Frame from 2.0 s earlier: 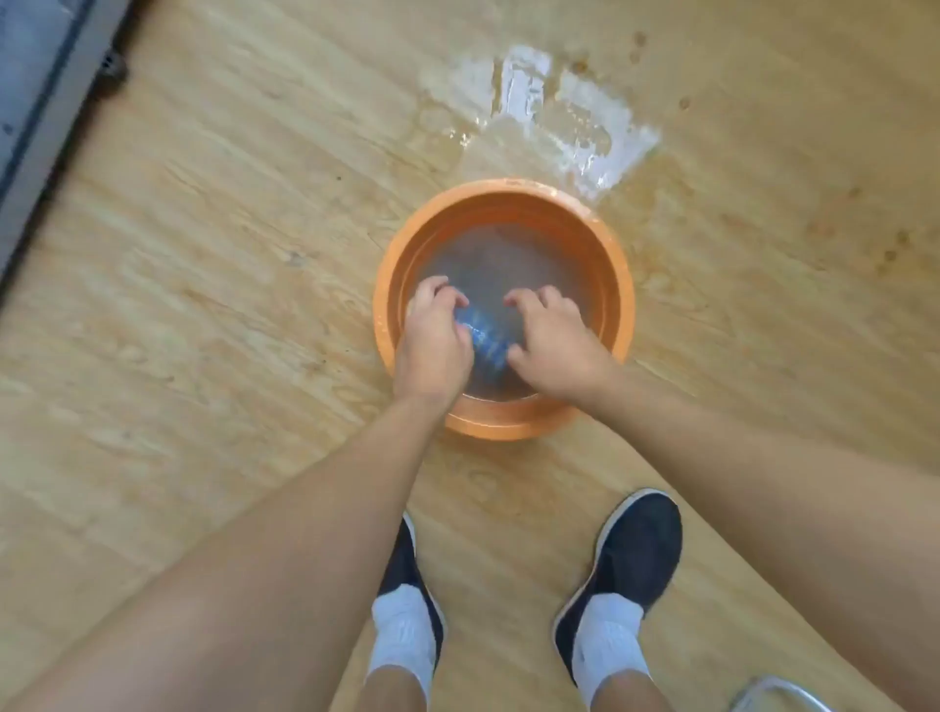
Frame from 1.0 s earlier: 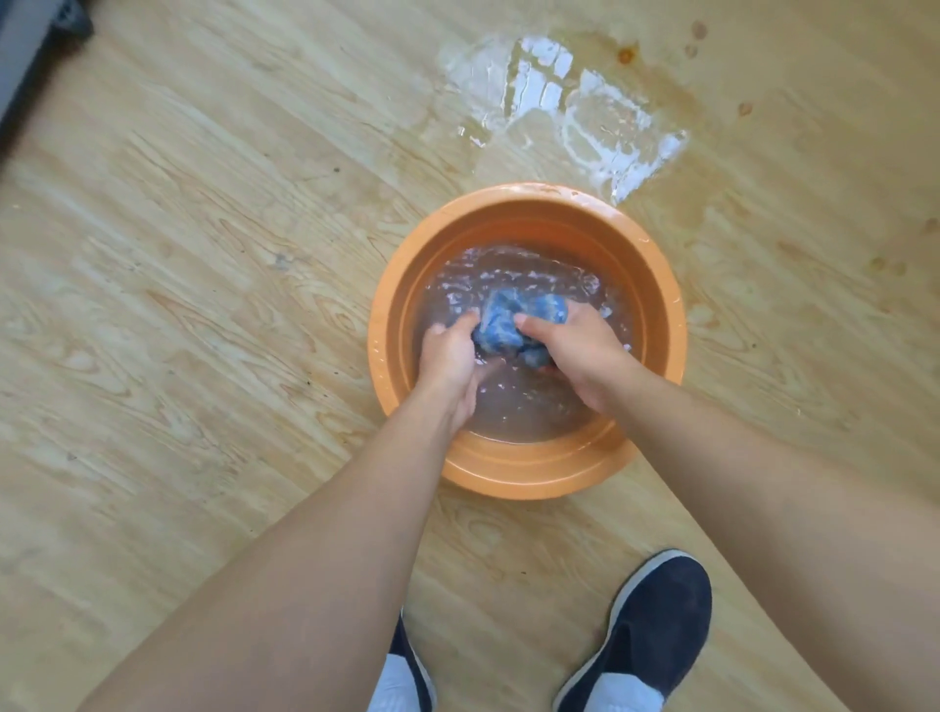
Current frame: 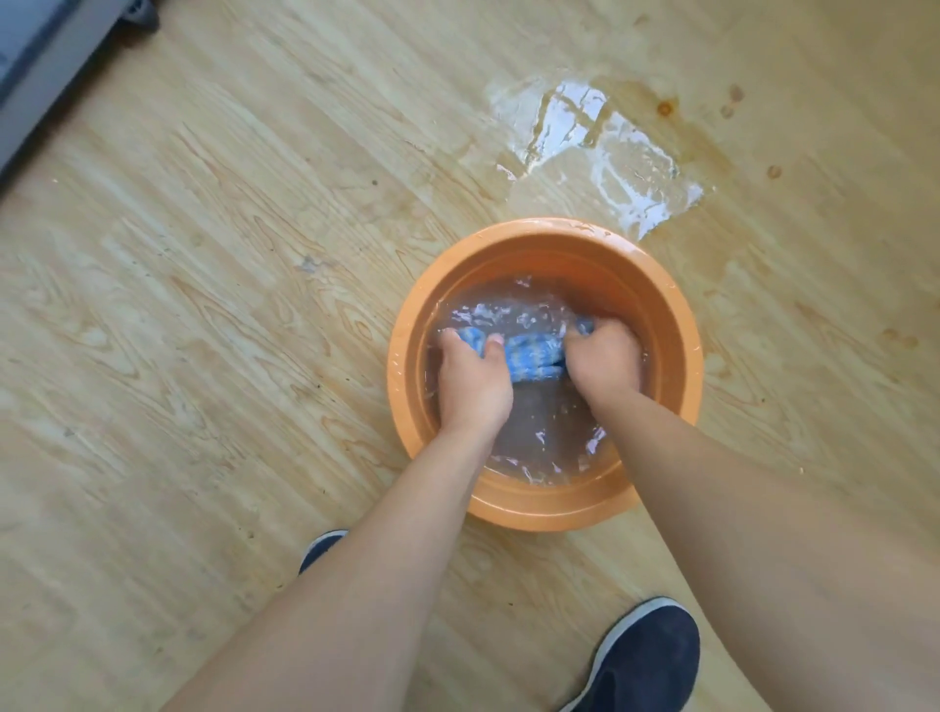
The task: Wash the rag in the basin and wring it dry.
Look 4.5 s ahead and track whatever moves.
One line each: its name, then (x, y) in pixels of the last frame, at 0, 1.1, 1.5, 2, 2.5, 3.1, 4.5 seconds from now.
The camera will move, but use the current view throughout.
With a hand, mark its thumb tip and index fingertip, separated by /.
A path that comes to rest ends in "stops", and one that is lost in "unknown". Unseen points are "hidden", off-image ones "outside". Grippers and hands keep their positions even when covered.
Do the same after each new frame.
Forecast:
blue striped rag: (529, 355) (522, 359) (528, 358) (558, 354) (516, 378) (545, 357) (531, 362)
left hand: (487, 332)/(464, 332) (499, 346)/(493, 340) (497, 347)/(519, 366) (529, 323)/(541, 337) (480, 339)/(506, 368) (539, 347)/(555, 363) (527, 370)/(499, 354)
right hand: (569, 325)/(570, 341) (530, 343)/(536, 362) (524, 342)/(530, 345) (532, 330)/(537, 365) (534, 350)/(521, 348) (527, 338)/(531, 359) (574, 377)/(594, 350)

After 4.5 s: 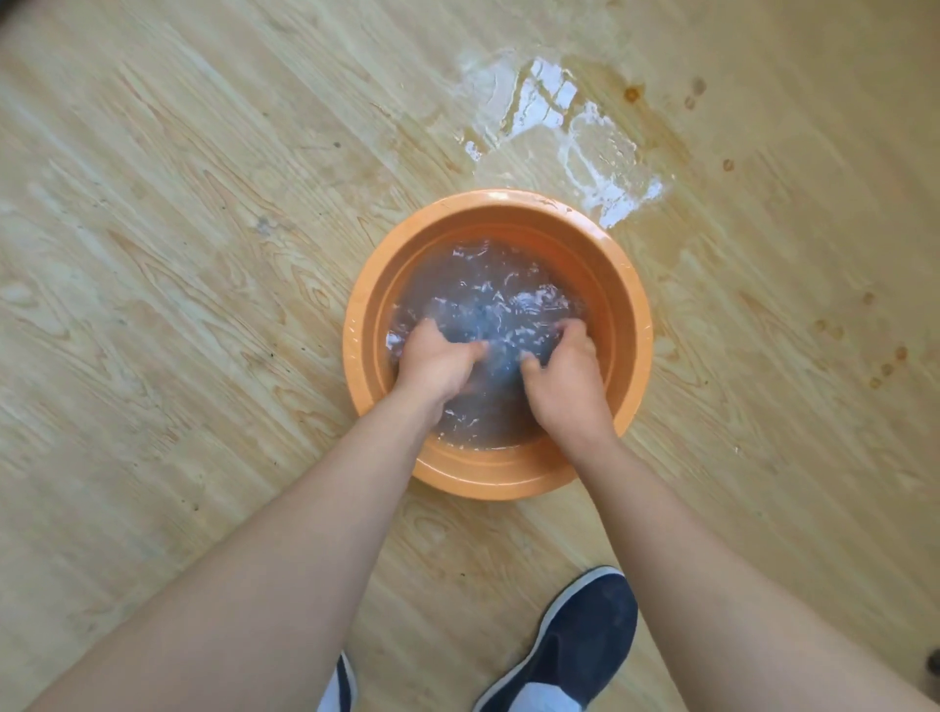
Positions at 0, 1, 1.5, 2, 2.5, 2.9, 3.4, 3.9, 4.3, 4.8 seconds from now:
blue striped rag: (492, 338) (489, 334) (488, 367) (496, 359) (472, 352) (487, 333) (483, 376) (602, 355) (588, 454) (647, 436)
left hand: (487, 344)/(460, 329) (453, 314)/(432, 309) (473, 314)/(494, 344) (458, 324)/(473, 344) (449, 304)/(471, 327) (464, 334)/(476, 339) (455, 336)/(473, 387) (577, 440)/(616, 411) (310, 481)/(397, 447) (695, 401)/(643, 239)
right hand: (532, 353)/(553, 328) (527, 329)/(537, 332) (472, 298)/(478, 326) (518, 324)/(521, 340) (497, 336)/(490, 336) (474, 322)/(477, 338) (492, 337)/(509, 372) (624, 281)/(566, 317) (579, 229)/(588, 320) (749, 151)/(503, 294)

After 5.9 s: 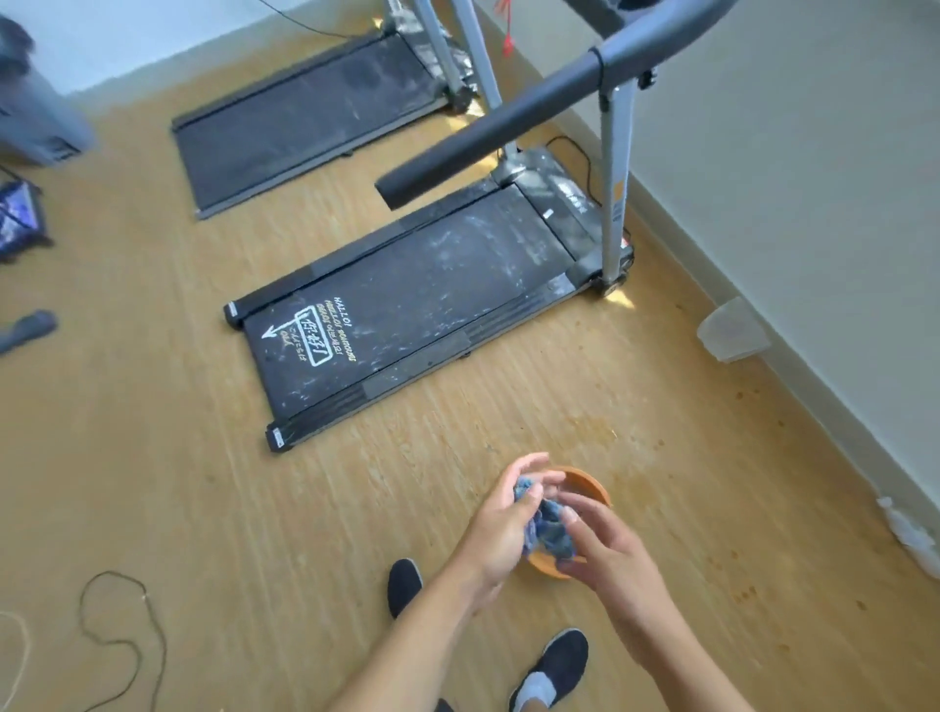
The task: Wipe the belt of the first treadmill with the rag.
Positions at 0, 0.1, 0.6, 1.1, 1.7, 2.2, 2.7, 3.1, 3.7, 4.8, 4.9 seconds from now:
blue striped rag: (546, 521) (484, 502) (202, 137) outside outside outside outside outside outside outside outside
left hand: (535, 486)/(551, 464) (466, 465)/(477, 429) (173, 143)/(176, 156) outside outside outside outside outside outside outside outside
right hand: (561, 513)/(550, 501) (485, 489)/(485, 487) (237, 131)/(243, 126) outside outside outside outside outside outside outside outside

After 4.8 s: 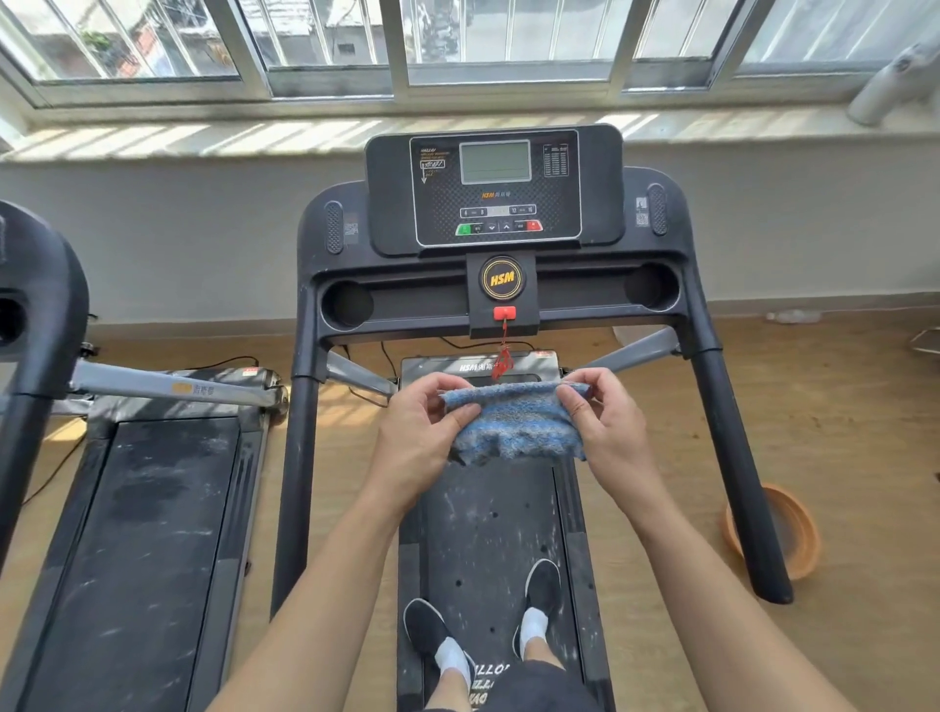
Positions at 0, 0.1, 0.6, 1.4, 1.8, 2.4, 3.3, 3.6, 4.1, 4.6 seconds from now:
blue striped rag: (514, 421) (513, 416) (506, 410) (490, 420) (491, 429) (485, 472) (459, 436) (440, 421) stops
left hand: (476, 408)/(473, 395) (481, 397)/(471, 390) (457, 407)/(464, 402) (472, 380)/(482, 389) (474, 411)/(482, 403) (439, 493)/(432, 486) (426, 482)/(415, 463) stops
right hand: (560, 387)/(562, 386) (548, 396)/(554, 381) (555, 403)/(559, 401) (496, 399)/(504, 386) (492, 419)/(494, 418) (480, 473)/(485, 471) (448, 447)/(452, 424) (434, 437)/(431, 414) (432, 440)/(431, 415) (436, 444)/(437, 417)

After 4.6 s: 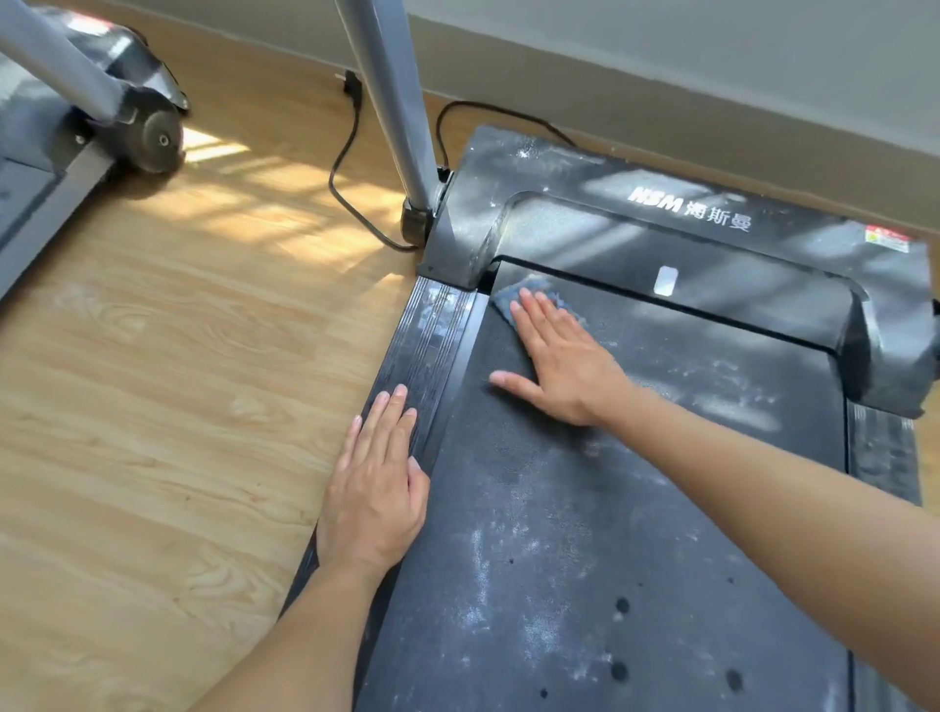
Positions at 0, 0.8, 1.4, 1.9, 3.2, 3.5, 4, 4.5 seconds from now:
blue striped rag: (532, 308) (607, 315) (617, 321) (627, 402) (727, 434) (776, 415) (816, 384) (804, 580)
left hand: (406, 459)/(408, 409) (406, 457)/(406, 410) (406, 456)/(405, 410) (407, 456)/(405, 410) (470, 437)/(458, 385) stops
right hand: (495, 373)/(520, 302) (565, 375)/(597, 306) (579, 379)/(605, 312) (589, 478)/(610, 395) (677, 512)/(704, 428) (690, 468)/(747, 406) (736, 399)/(795, 364) (730, 650)/(782, 565)

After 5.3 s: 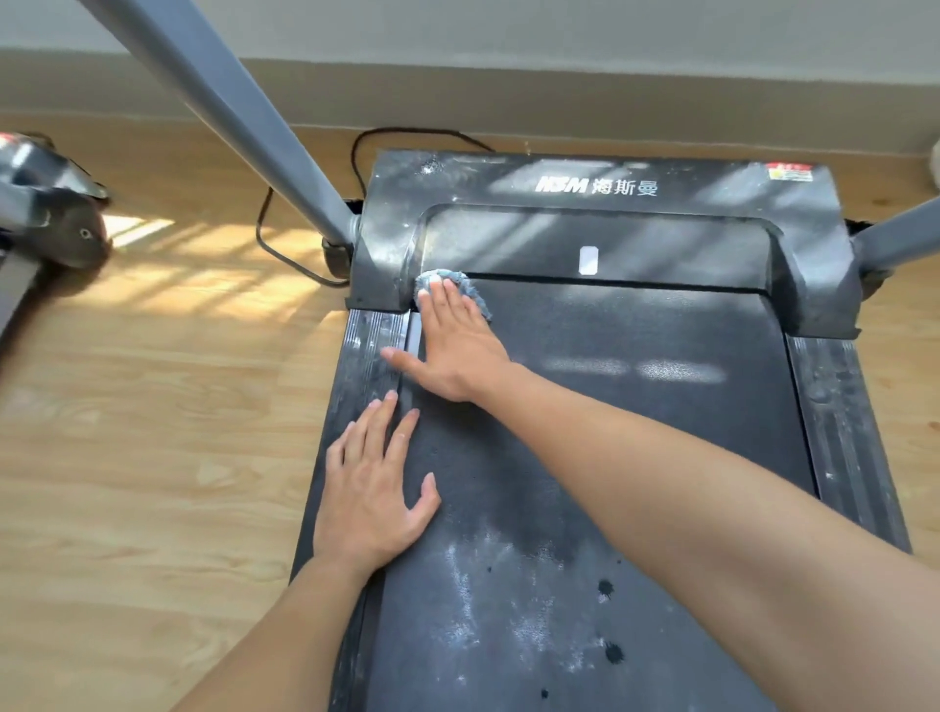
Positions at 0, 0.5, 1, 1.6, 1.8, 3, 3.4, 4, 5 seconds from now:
blue striped rag: (451, 298) (756, 316) (446, 313) (713, 355) (511, 349) (432, 421) (721, 443) (766, 470) (450, 407)
left hand: (427, 475)/(408, 414) (427, 473)/(409, 414) (383, 465)/(394, 410) (388, 464)/(400, 408) (384, 466)/(384, 403) (385, 468)/(380, 407) (387, 467)/(380, 408) (389, 467)/(381, 409) (380, 459)/(380, 408)
right hand: (387, 347)/(427, 288) (687, 338)/(750, 305) (388, 378)/(422, 314) (617, 391)/(687, 346) (456, 415)/(489, 350) (408, 520)/(411, 434) (678, 544)/(702, 452) (761, 466)/(776, 439) (452, 414)/(463, 408)

